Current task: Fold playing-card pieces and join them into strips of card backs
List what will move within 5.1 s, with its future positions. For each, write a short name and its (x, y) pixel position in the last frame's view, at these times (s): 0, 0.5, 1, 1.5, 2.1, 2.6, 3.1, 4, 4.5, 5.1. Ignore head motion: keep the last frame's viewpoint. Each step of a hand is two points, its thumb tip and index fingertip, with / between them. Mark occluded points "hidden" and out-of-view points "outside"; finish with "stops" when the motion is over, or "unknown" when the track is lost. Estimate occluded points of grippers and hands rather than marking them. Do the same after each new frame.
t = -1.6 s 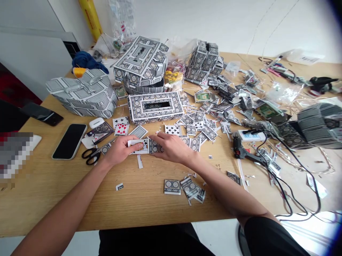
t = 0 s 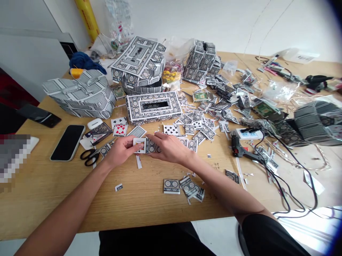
long strip of joined card backs: (153, 146) (154, 147) (154, 148) (158, 146) (158, 147) (161, 143) (174, 143) (160, 141) (159, 137) (157, 140)
face playing card: (140, 145) (142, 145) (143, 146) (142, 145) (142, 145) (148, 141) (150, 140) (151, 139) (149, 135) (147, 138)
folded card-back piece: (172, 186) (172, 186) (172, 186) (172, 186) (172, 186) (172, 186) (172, 186) (135, 136) stops
left hand: (145, 145)/(142, 146) (147, 148)/(139, 150) (148, 147)/(142, 149) (146, 147)/(139, 149) (145, 147)/(139, 149) (144, 145)/(140, 139) (146, 148)/(146, 150) (139, 138)/(138, 130) (142, 142)/(138, 130) (138, 134)/(132, 142)
right hand: (150, 153)/(147, 138) (151, 153)/(148, 140) (150, 155)/(147, 140) (155, 145)/(159, 147) (155, 147)/(159, 147) (161, 143)/(161, 141) (172, 188)/(163, 175) (160, 148)/(158, 135) (160, 144)/(155, 131) (157, 138)/(152, 133)

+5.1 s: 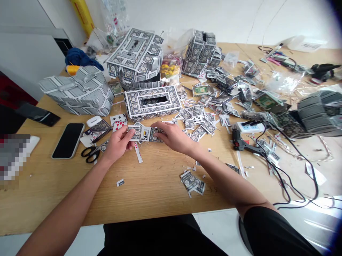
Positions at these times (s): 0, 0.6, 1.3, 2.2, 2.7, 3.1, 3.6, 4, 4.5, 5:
long strip of joined card backs: (157, 136) (157, 135) (158, 135) (155, 141) (155, 140) (156, 139) (158, 141) (159, 141) (159, 142) (162, 146)
face playing card: (146, 134) (147, 133) (148, 132) (143, 140) (143, 139) (144, 138) (147, 139) (148, 138) (149, 140) (152, 143)
folded card-back piece: (135, 134) (135, 135) (136, 133) (132, 138) (128, 136) (128, 136) (132, 136) (133, 137) (135, 138) (139, 142)
left hand: (137, 130)/(131, 138) (130, 137)/(139, 130) (138, 138)/(137, 127) (143, 140)/(138, 135) (142, 138)/(135, 134) (140, 138)/(134, 133) (143, 141)/(140, 129) (143, 146)/(140, 130) (144, 147)/(141, 130) (149, 150)/(147, 133)
right hand: (156, 133)/(151, 129) (158, 132)/(153, 128) (158, 133)/(154, 127) (150, 149)/(145, 135) (151, 147)/(146, 133) (153, 147)/(147, 132) (153, 136)/(153, 136) (154, 135)/(153, 135) (155, 136)/(151, 136) (154, 137)/(154, 141)

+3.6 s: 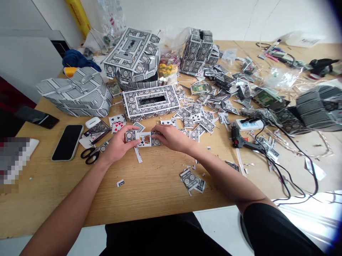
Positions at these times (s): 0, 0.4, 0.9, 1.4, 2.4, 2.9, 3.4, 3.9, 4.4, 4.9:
face playing card: (146, 139) (147, 138) (147, 140) (151, 143) (152, 140) (153, 139) (153, 141) stops
folded card-back piece: (131, 137) (132, 137) (134, 138) (138, 142) (140, 139) (141, 138) (142, 141) stops
left hand: (142, 141)/(139, 129) (142, 146)/(139, 130) (143, 147)/(140, 130) (149, 150)/(146, 133) (142, 136)/(138, 136) (142, 149)/(140, 128) (144, 150)/(143, 132) (140, 143)/(142, 134) (138, 143)/(140, 136) (138, 145)/(140, 136)

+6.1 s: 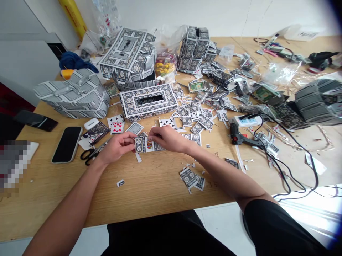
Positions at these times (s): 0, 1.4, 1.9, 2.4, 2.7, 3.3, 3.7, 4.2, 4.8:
long strip of joined card backs: (159, 146) (155, 143) (163, 145) (170, 144) (171, 143) (169, 146) (169, 146) (155, 148) (154, 140)
folded card-back piece: (140, 144) (140, 142) (144, 145) (146, 146) (146, 147) (146, 149) (146, 149) (146, 150) (146, 140)
left hand: (138, 146)/(138, 140) (145, 151)/(142, 135) (147, 152)/(147, 138) (149, 153)/(148, 140) (149, 154)/(149, 140) (145, 148)/(146, 141) (129, 133)/(127, 128) (133, 135)/(130, 125) (124, 133)/(130, 135)
right hand: (150, 138)/(150, 142) (153, 152)/(149, 139) (163, 129)/(150, 123) (229, 141)/(210, 141) (246, 149)/(225, 145) (177, 125)/(176, 120) (171, 124)/(173, 116) (147, 157)/(141, 142) (147, 148)/(146, 135)

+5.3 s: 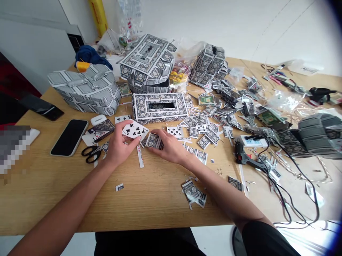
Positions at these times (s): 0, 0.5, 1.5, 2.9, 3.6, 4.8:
clubs playing card: (135, 131) (138, 136) (136, 135) (136, 138) stops
left hand: (140, 137)/(131, 122) (143, 138)/(138, 137) (144, 137)/(137, 133) (144, 141)/(140, 141) (143, 140)/(140, 139) (145, 142)/(139, 145)

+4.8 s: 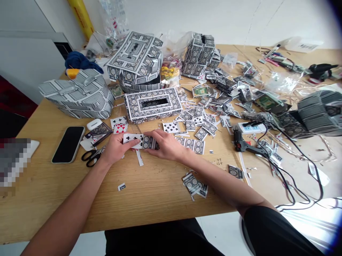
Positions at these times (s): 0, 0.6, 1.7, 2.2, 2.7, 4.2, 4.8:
long strip of joined card backs: (151, 143) (151, 142) (150, 142) (156, 146) (167, 149) (150, 146) (166, 152)
folded card-back piece: (147, 142) (145, 141) (146, 142) (152, 146) (158, 149) (152, 143) (156, 149)
clubs playing card: (133, 140) (132, 140) (135, 140) (142, 146) (147, 150) (144, 145) (148, 150)
spades playing card: (171, 127) (171, 127) (171, 127) (171, 127) hidden (129, 133) (134, 140)
left hand: (141, 141)/(136, 145) (139, 139)/(135, 143) (142, 140)/(138, 143) (141, 142)/(139, 143) (138, 139)/(136, 145) (128, 133)/(128, 138) (134, 137)/(135, 133)
right hand: (145, 150)/(143, 136) (145, 148)/(143, 135) (146, 149)/(144, 135) (155, 155)/(152, 141) (158, 138)/(158, 132) (150, 151)/(146, 138) (174, 158)/(167, 147)

